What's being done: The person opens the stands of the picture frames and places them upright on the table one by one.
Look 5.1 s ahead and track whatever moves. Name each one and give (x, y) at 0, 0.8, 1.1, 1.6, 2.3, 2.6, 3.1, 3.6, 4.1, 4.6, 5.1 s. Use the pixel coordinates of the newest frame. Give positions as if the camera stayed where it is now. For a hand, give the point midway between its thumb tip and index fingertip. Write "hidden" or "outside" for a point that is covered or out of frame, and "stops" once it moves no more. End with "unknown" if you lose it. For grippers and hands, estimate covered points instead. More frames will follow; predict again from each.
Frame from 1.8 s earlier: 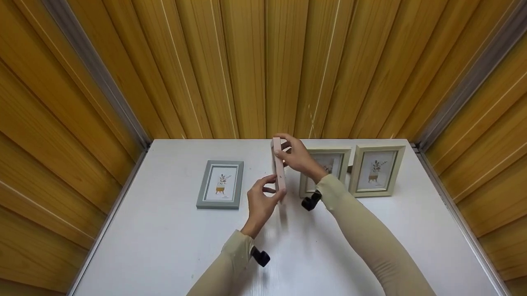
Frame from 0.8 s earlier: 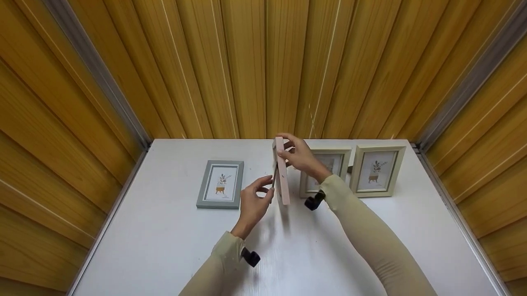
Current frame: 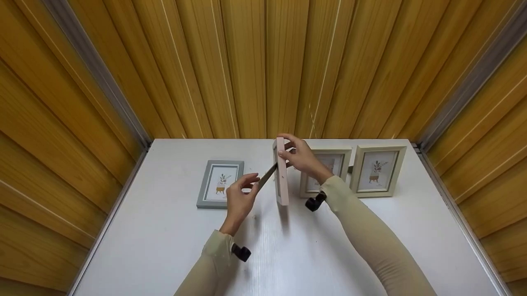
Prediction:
pink picture frame: (281, 170) (276, 171) (275, 169) (274, 169) (273, 169) (271, 168) (268, 167) stops
left hand: (262, 181) (270, 174) (277, 173) (282, 180) (281, 182) (278, 181) (271, 179) (265, 179) (255, 181) stops
right hand: (282, 146) (277, 146) (276, 146) (275, 147) (274, 148) (272, 147) (275, 149) (279, 156) (285, 158) stops

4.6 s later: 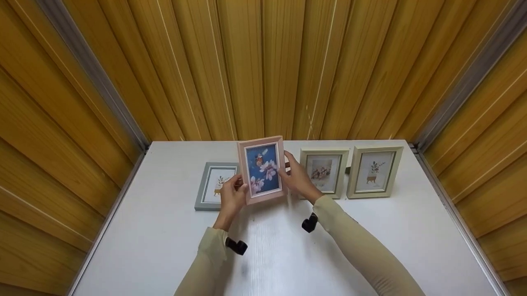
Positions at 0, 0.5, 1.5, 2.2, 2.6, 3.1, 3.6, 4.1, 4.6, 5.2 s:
pink picture frame: (263, 169) (263, 170) (268, 168) (270, 171) stops
left hand: (250, 182) (250, 182) (251, 170) (252, 168) (253, 168) (254, 168) stops
right hand: (284, 162) (285, 162) (289, 166) (290, 170) (289, 171) (290, 172) (290, 174) stops

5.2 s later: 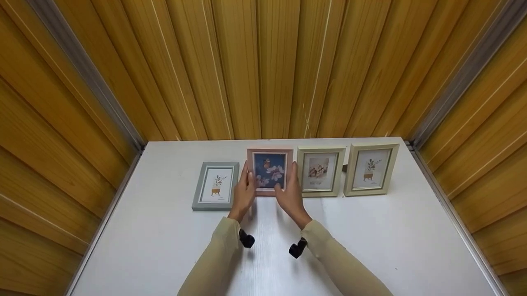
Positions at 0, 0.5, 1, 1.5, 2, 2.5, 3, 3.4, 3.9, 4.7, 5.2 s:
left hand: (254, 169) (252, 172) (244, 174) (234, 175) (227, 176) (217, 180) (211, 183) (210, 182) (211, 184) (208, 187) (204, 195)
right hand: (290, 174) (291, 175) (284, 177) (266, 175) (250, 180) (237, 182) (230, 181) (230, 182) (230, 184) (230, 189) (231, 190)

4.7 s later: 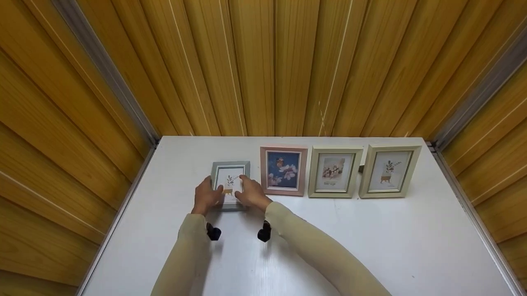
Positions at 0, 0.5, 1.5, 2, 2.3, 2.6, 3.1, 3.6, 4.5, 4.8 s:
blue-gray picture frame: (230, 185) (230, 189) (228, 183) (227, 179) (225, 179) (222, 177) (223, 178) (223, 177) (227, 182) (227, 182)
left hand: (220, 183) (216, 192) (215, 189) (214, 187) (211, 186) (208, 185) (209, 186) (208, 186) (219, 191) (219, 190)
right hand: (242, 186) (243, 188) (243, 184) (245, 180) (246, 176) stops

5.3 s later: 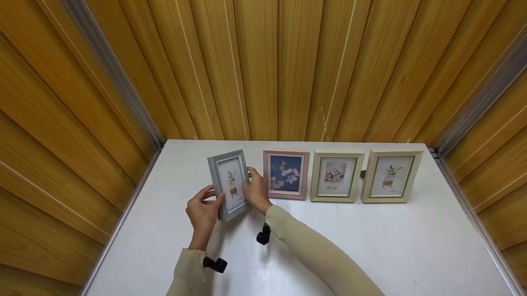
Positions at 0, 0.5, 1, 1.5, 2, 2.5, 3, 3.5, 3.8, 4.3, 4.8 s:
blue-gray picture frame: (231, 183) (231, 179) (233, 178) (236, 177) (238, 176) (240, 175) (240, 175) (242, 175) stops
left hand: (223, 192) (223, 187) (225, 185) (230, 182) (234, 180) (236, 179) (237, 179) (241, 178) (239, 179) (240, 185) (250, 192)
right hand: (248, 176) (248, 166) (237, 154) (226, 153) (224, 153) (227, 153) (228, 152) (230, 152) (233, 150) (237, 149) (243, 149)

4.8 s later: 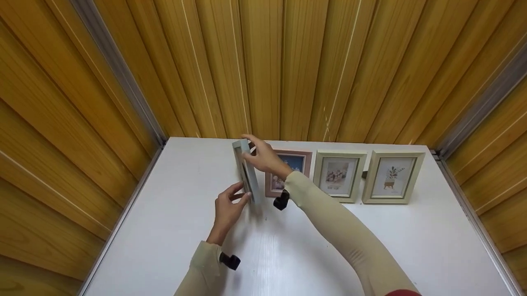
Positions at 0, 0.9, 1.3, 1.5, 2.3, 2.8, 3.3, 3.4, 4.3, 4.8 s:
blue-gray picture frame: (247, 172) (250, 170) (250, 170) (251, 170) (249, 170) (245, 169) (240, 169) stops
left hand: (251, 190) (251, 191) (241, 189) (237, 188) (234, 180) (246, 176) (248, 178) (248, 179) (245, 181) (238, 181)
right hand: (246, 147) (248, 147) (249, 146) (249, 147) (247, 146) (244, 146) (238, 147) (238, 147) (234, 149) (242, 150)

